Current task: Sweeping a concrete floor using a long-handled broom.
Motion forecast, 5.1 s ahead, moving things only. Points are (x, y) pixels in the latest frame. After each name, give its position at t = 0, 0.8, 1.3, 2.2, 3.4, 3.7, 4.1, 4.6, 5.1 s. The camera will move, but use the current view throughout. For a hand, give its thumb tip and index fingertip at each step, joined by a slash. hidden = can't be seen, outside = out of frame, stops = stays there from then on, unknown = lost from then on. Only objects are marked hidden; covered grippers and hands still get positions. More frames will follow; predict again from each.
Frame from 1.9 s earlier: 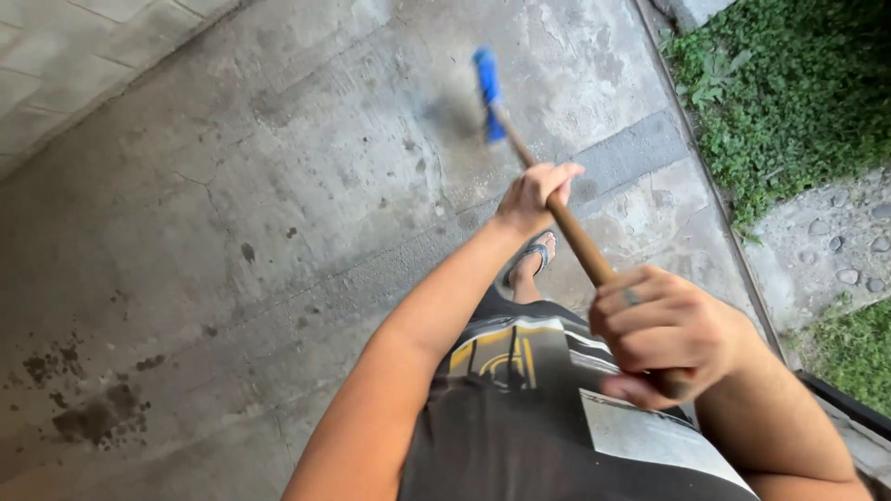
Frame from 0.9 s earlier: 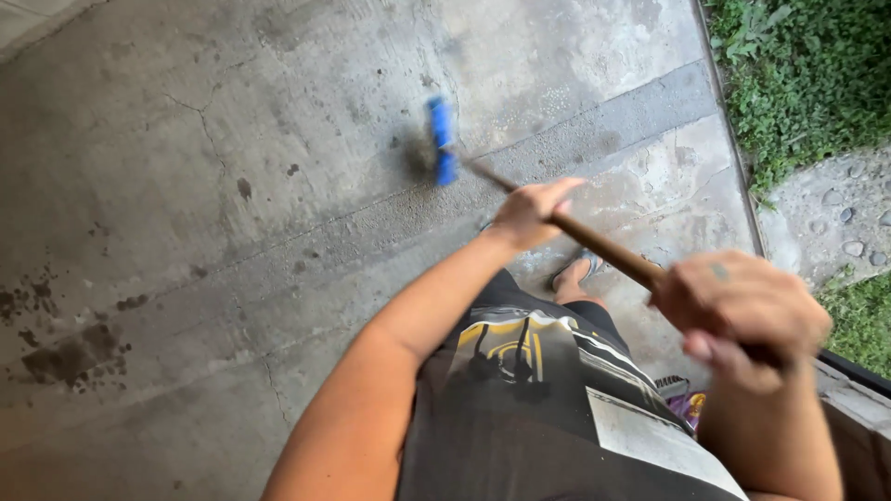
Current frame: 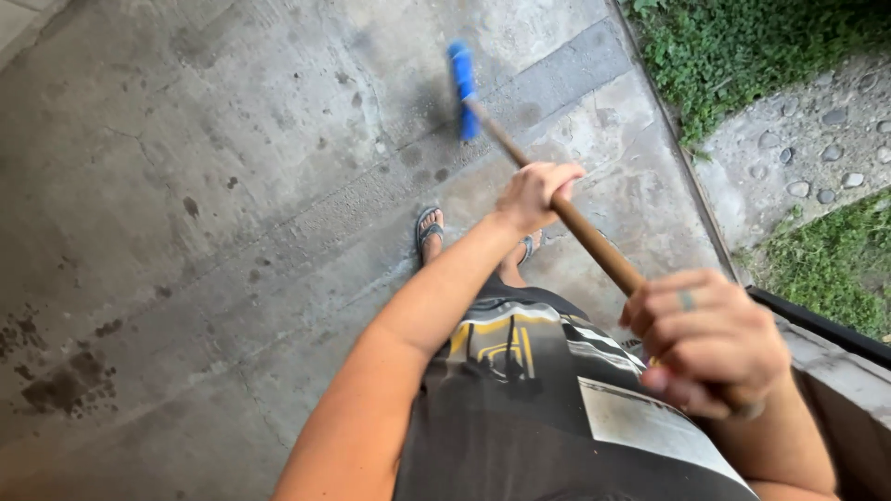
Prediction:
blue broom with wooden handle: (561, 206) (683, 175) (540, 126) (599, 40) outside outside outside outside outside
left hand: (564, 185)/(582, 177) (671, 157)/(681, 154) (511, 154)/(515, 141) (558, 89)/(565, 78) outside outside outside outside outside
right hand: (644, 378)/(679, 378) (791, 339)/(827, 354) (651, 91)/(645, 119) outside outside outside outside outside outside

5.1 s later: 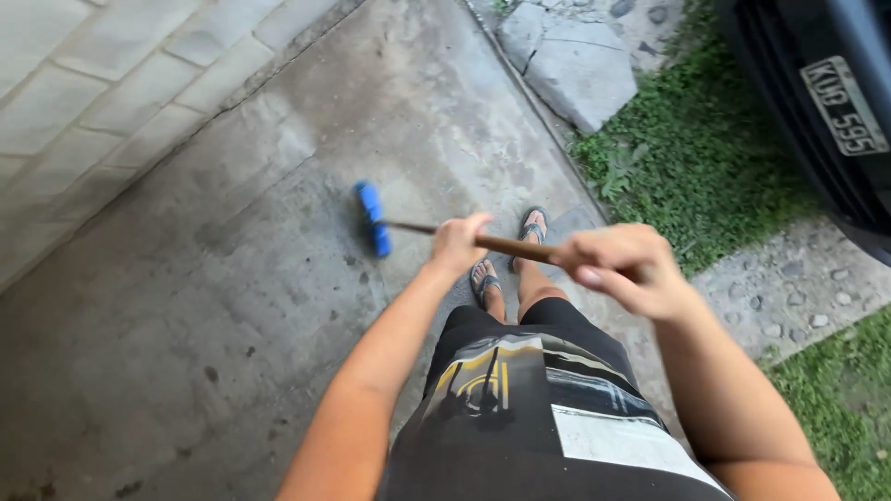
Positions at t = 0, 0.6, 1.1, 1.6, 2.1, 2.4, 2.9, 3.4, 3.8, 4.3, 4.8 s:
blue broom with wooden handle: (486, 241) (592, 110) (531, 107) (362, 108) outside (300, 52) outside outside outside outside (378, 17)
left hand: (482, 236)/(490, 220) (581, 110)/(588, 106) (513, 128)/(519, 122) (376, 141)/(375, 142) (379, 45)/(386, 35) (315, 93)/(321, 86) (382, 18)/(392, 10) (400, 16)/(404, 12) (419, 5)/(427, 2) outside (382, 77)/(388, 77)
right hand: (573, 271)/(603, 295) (668, 157)/(691, 178) (661, 94)/(694, 128) (366, 31)/(391, 55) outside outside/(315, 5) outside outside outside outside outside

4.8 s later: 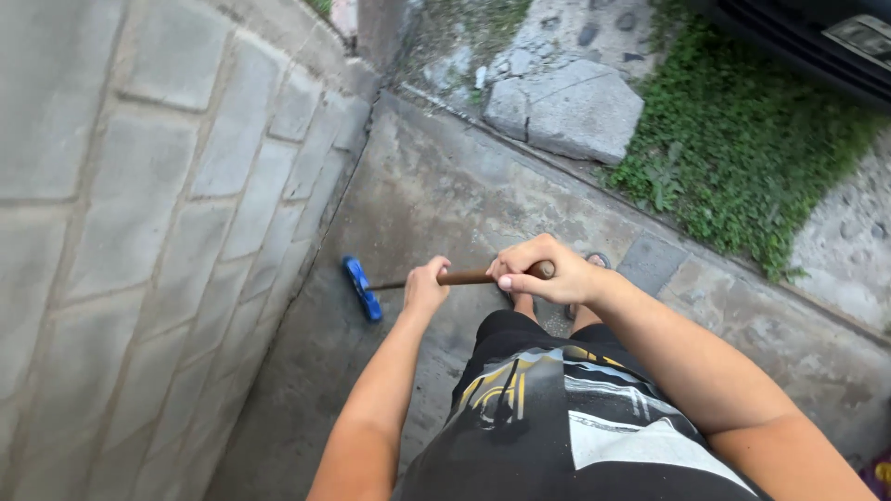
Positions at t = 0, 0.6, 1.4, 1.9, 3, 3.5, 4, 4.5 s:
blue broom with wooden handle: (447, 278) (495, 201) (536, 248) (526, 271) (725, 278) (634, 360) (814, 422) (700, 437)
left hand: (443, 272)/(448, 267) (502, 156)/(510, 150) (529, 226)/(542, 210) (513, 239)/(520, 226) (651, 234)/(663, 218) (593, 333)/(588, 311) (739, 325)/(754, 313) (629, 399)/(628, 385)
right hand: (492, 278)/(529, 292) (527, 372)/(572, 367) (612, 310)/(655, 316) (624, 389)/(665, 395) outside (778, 431)/(769, 434) outside outside

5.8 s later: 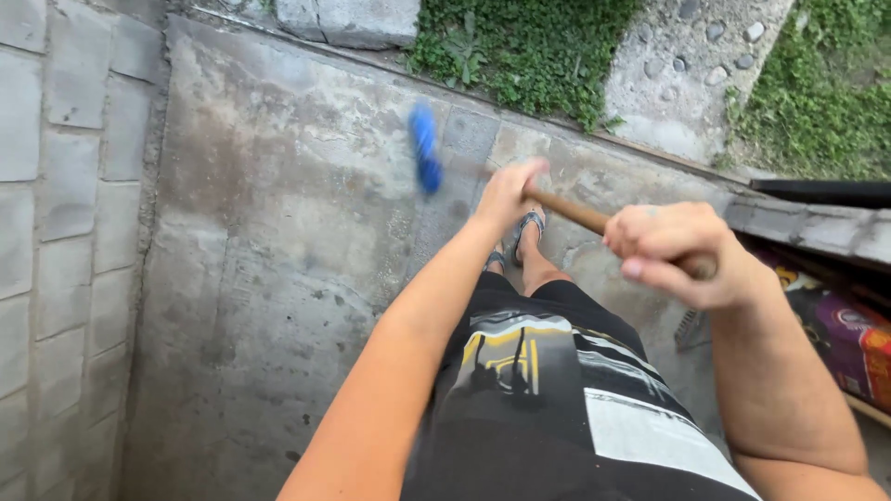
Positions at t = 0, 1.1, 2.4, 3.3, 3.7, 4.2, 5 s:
blue broom with wooden handle: (536, 195) (673, 210) (733, 351) (803, 372) outside outside outside
left hand: (528, 189)/(547, 168) (631, 171)/(639, 160) (656, 321)/(675, 299) (706, 329)/(734, 307) (787, 299)/(826, 275) (830, 326)/(859, 299) outside
right hand: (622, 266)/(661, 278) (814, 357)/(841, 357) outside outside outside outside outside

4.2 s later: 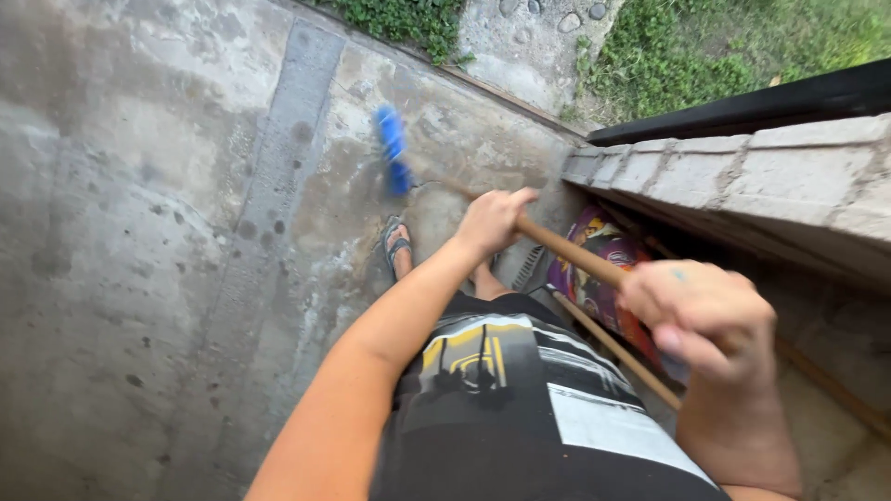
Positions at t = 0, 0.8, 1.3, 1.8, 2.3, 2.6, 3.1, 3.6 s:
blue broom with wooden handle: (525, 225) (486, 287) (272, 427) outside outside outside outside outside
left hand: (516, 228)/(535, 198) (529, 243)/(548, 214) (339, 338)/(332, 315) (258, 422)/(254, 426) outside/(236, 496) outside outside outside
right hand: (654, 335)/(697, 336) outside outside outside outside outside outside outside

